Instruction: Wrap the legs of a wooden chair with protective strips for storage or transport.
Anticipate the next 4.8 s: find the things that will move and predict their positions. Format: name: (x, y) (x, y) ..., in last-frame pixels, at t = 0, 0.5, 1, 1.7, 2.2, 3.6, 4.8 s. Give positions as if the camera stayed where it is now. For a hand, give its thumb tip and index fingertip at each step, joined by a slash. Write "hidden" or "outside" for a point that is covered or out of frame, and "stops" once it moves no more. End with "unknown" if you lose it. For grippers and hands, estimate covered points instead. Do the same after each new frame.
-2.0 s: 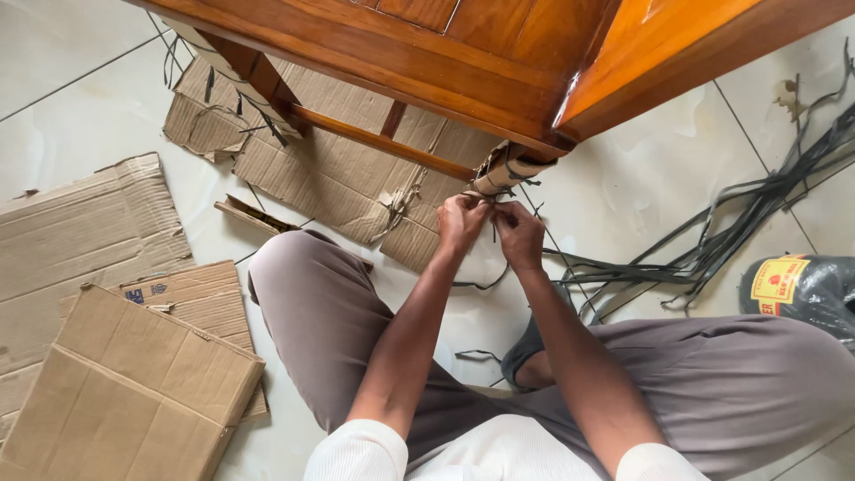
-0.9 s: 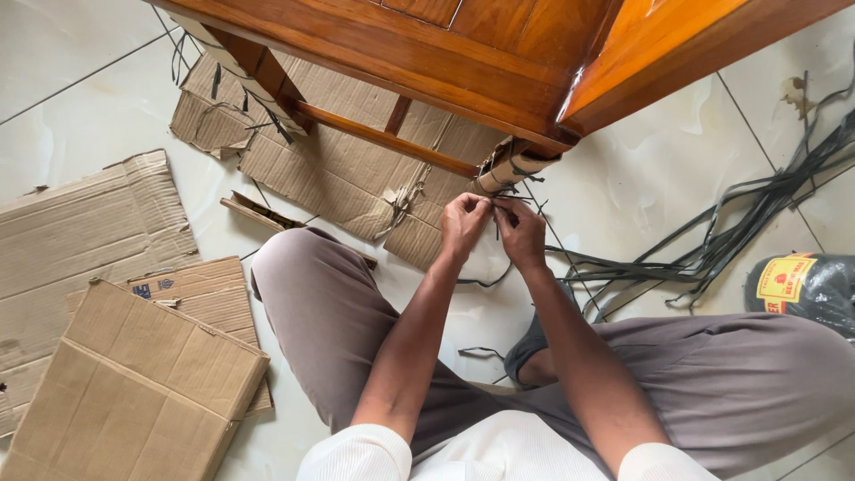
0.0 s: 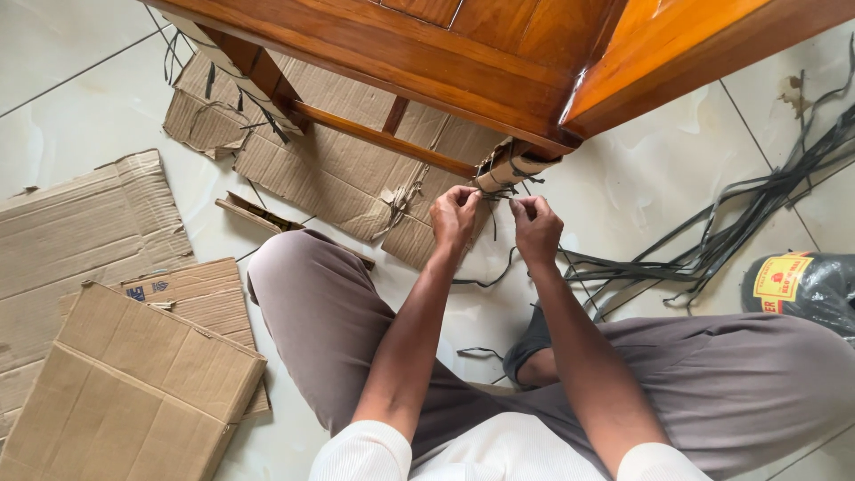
short black plastic tie: (494, 195) (490, 189) (479, 178) stops
short black plastic tie: hidden hidden hidden hidden hidden (531, 301) (550, 294)
left hand: (477, 190)/(473, 190) (478, 195)/(471, 193) (483, 225)/(479, 221) (401, 298)/(397, 293) (432, 275)/(430, 270) (533, 302)/(526, 300) (533, 291)/(529, 287)
right hand: (513, 200)/(517, 204) (496, 226)/(500, 227) (487, 266)/(489, 265) (403, 305)/(407, 301) (452, 295)/(454, 291) (626, 321)/(621, 320) (568, 294)/(575, 288)

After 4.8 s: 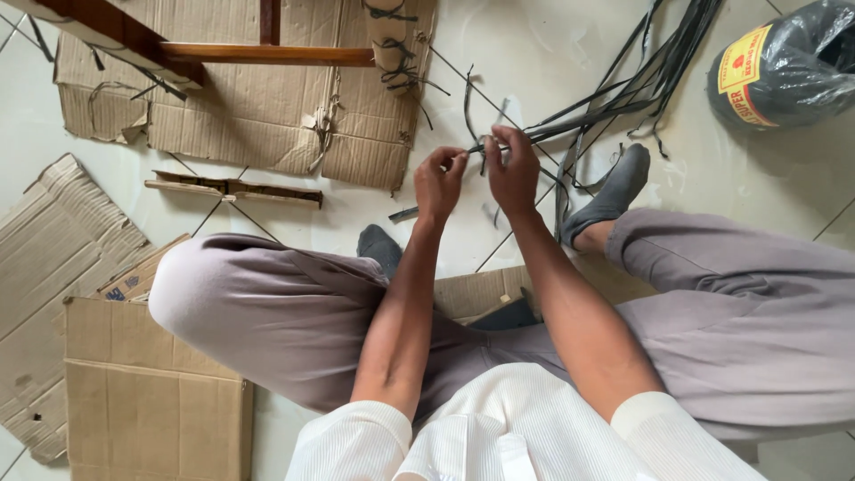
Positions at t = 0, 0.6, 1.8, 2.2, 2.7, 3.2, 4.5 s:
short black plastic tie: (476, 148) (400, 117) (368, 63) (357, 51) (386, 62) (377, 106) (358, 91)
left hand: (459, 153)/(456, 152) (382, 126)/(378, 125) (363, 108)/(313, 16) (316, 76)/(322, 74) (366, 96)/(368, 93) (380, 104)/(387, 102) (384, 127)/(370, 110)
right hand: (488, 138)/(495, 129) (426, 111)/(435, 99) (382, 16)/(368, 23) (391, 6)/(374, 7) (413, 78)/(416, 81) (392, 156)/(395, 149) (391, 100)/(371, 85)

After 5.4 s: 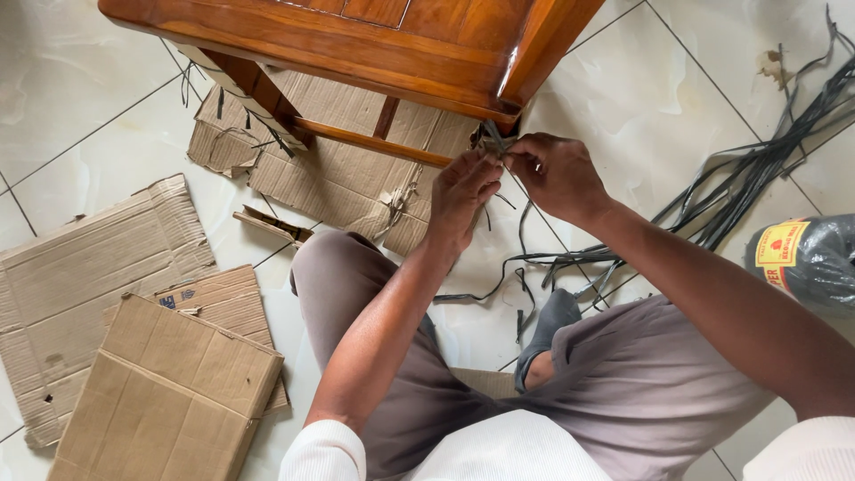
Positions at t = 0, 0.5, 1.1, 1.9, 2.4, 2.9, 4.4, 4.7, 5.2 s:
left hand: (489, 159)/(494, 158) (500, 173)/(496, 155) (488, 175)/(485, 174) (468, 161)/(464, 169) (495, 182)/(490, 181) (488, 169)/(498, 150) (490, 160)/(490, 152) stops
right hand: (510, 160)/(510, 154) (512, 169)/(509, 161) (522, 134)/(530, 128) (529, 150)/(528, 144) (509, 168)/(501, 160) (507, 169)/(511, 161) (504, 165)/(504, 152) (505, 164)/(506, 152) (505, 168)/(503, 162)

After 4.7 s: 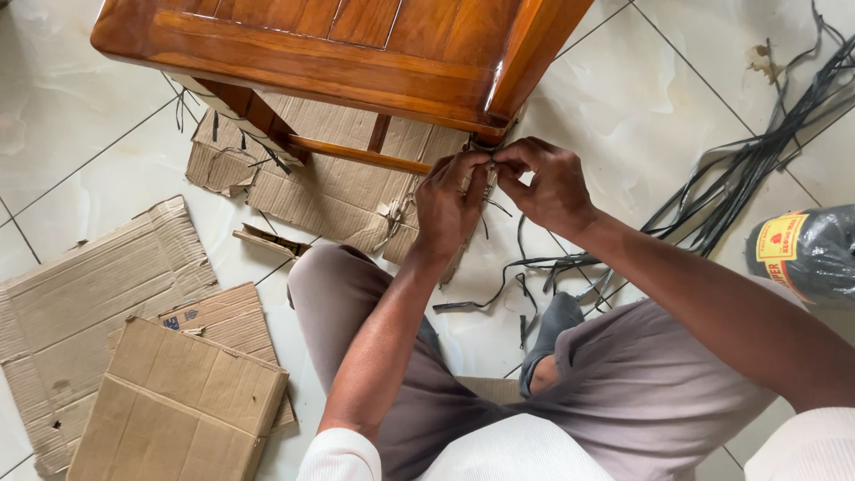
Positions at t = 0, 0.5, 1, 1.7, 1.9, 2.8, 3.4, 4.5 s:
varnished wooden chair: (371, 64) (371, 64) (371, 64) (371, 64) (371, 64) (430, 77) (423, 65) (419, 48)
short black plastic tie: (489, 155) (493, 152) (500, 158) (496, 159) (525, 98) stops
left hand: (483, 166)/(483, 157) (485, 169)/(486, 161) (480, 166)/(477, 159) (469, 165)/(467, 154) (462, 171)/(460, 155) (364, 194)/(354, 196) (282, 111)/(259, 103) (227, 68)/(251, 59)
right hand: (499, 169)/(500, 158) (499, 173)/(496, 167) (526, 158)/(530, 155) (526, 178)/(534, 177) (533, 152)/(539, 148) (476, 78)/outside (502, 59)/outside (522, 29)/outside

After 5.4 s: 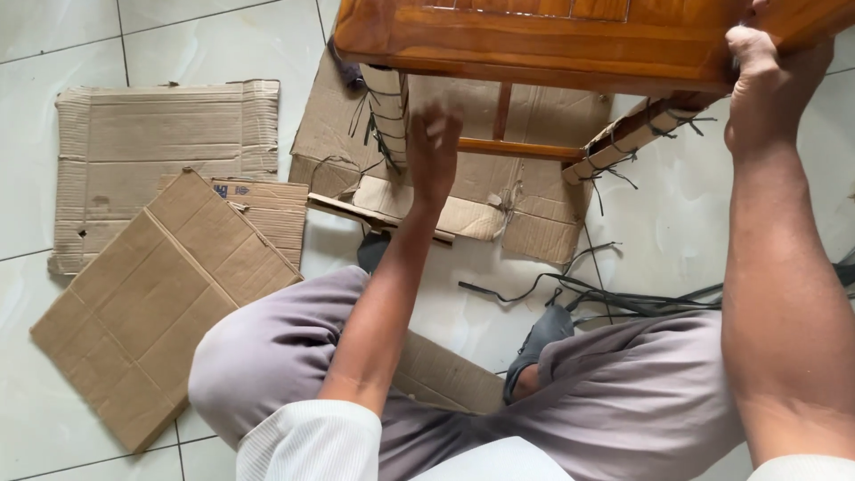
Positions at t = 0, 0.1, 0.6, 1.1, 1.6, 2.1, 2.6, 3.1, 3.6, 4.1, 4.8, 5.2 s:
varnished wooden chair: (548, 51) (544, 51) (541, 49) (543, 26) stops
long folded cardboard strip: (377, 219) (377, 219) (378, 223) (474, 168) (489, 224) (555, 169) (494, 167) (494, 153) (501, 153) (505, 154) (506, 147) (506, 147)
left hand: (460, 118)/(437, 103) (458, 169)/(448, 165) (420, 243)/(424, 235) (466, 112)/(457, 109) (544, 110)/(543, 125) (529, 183)/(523, 176) (454, 171)/(453, 166) (447, 158)/(452, 152) (466, 167)/(465, 149) (469, 169)/(458, 150) (528, 214)/(527, 211) (485, 259)/(483, 262)
right hand: (736, 44)/(755, 25) (733, 37)/(759, 21) (732, 43)/(769, 8) (662, 106)/(672, 143) (528, 209)/(515, 183) (567, 190)/(563, 178) (522, 190)/(536, 180) (528, 176)/(542, 161) (530, 192)/(537, 165) (518, 316)/(516, 310) (544, 216)/(538, 224) (576, 285)/(578, 292)

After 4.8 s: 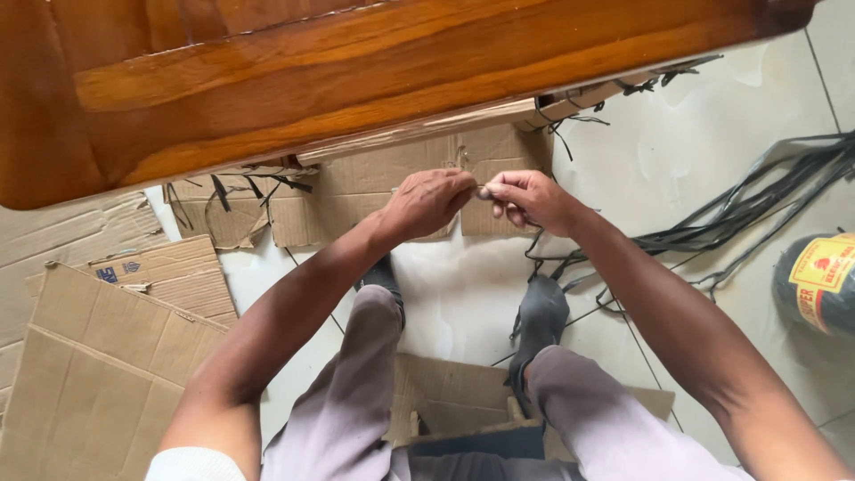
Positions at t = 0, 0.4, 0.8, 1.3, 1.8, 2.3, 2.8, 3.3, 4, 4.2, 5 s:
black twine roll with yellow label: (818, 285) (818, 285) (818, 285) outside (820, 299) (777, 295) (782, 296) (760, 288) (742, 287) (742, 289) (761, 295)
left hand: (472, 196)/(471, 191) (442, 252)/(441, 254) (464, 247)/(470, 236) (484, 257)/(489, 251) (478, 254)/(482, 247) (478, 253)/(480, 246) stops
right hand: (494, 187)/(489, 197) (553, 237)/(557, 240) (637, 209)/(640, 209) (798, 273)/outside (790, 288)/(787, 292) (767, 314)/(780, 308) (848, 324)/outside (759, 283)/(754, 289) (733, 292)/(737, 288) (722, 294)/(726, 297) (767, 313)/(791, 302)

